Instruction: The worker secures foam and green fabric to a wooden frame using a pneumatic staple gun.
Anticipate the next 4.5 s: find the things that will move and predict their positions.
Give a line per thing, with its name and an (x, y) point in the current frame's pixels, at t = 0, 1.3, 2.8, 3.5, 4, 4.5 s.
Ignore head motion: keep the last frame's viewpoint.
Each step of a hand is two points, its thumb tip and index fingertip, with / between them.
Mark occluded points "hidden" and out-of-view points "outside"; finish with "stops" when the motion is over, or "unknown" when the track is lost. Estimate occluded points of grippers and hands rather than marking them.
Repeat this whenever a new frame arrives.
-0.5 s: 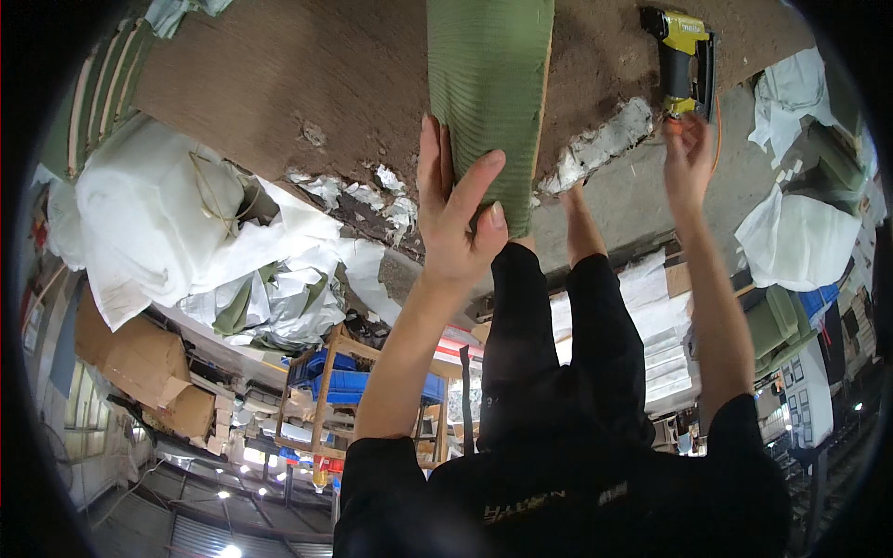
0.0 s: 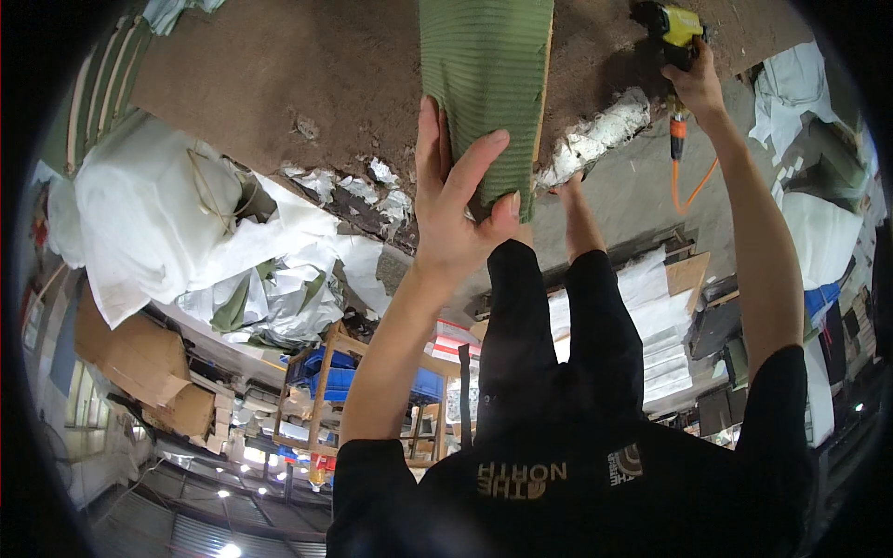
green fabric-covered wooden panel: (488, 84) (481, 87) (453, 15) (622, 167) (634, 163) (653, 159)
yellow and black pneumatic staple gun: (678, 45) (610, 261) (730, 268) (733, 194) (747, 171) (742, 141)
left hand: (500, 198)/(478, 137) (504, 214)/(516, 146) (462, 87)/(388, 52) (592, 249)/(614, 184) (614, 131)/(600, 100) (671, 95)/(660, 82)
right hand: (650, 58)/(670, 39) (597, 298)/(605, 258) (693, 272)/(694, 258) (695, 195)/(685, 198) (699, 164)/(680, 174) (699, 144)/(674, 154)

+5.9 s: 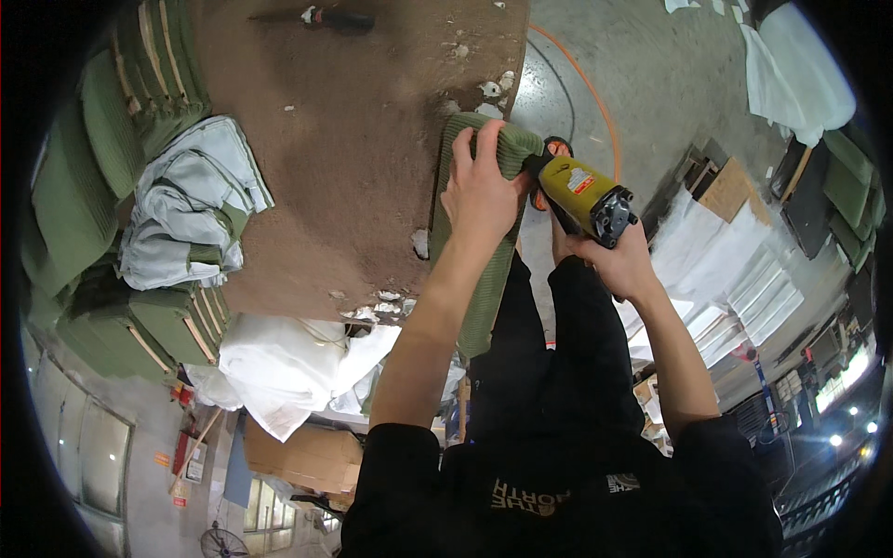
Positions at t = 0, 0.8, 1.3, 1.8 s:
green fabric-covered wooden panel: (481, 223) (482, 215) (487, 213) (516, 217)
yellow and black pneumatic staple gun: (583, 199) (566, 260) (568, 286) (488, 34)
left hand: (525, 173)/(499, 126) (507, 239)/(483, 189) (493, 303)/(469, 261) (451, 288)/(453, 289)
right hand: (571, 241)/(576, 225) (565, 294)/(571, 261) (577, 313)/(572, 279) (501, 67)/(504, 16)

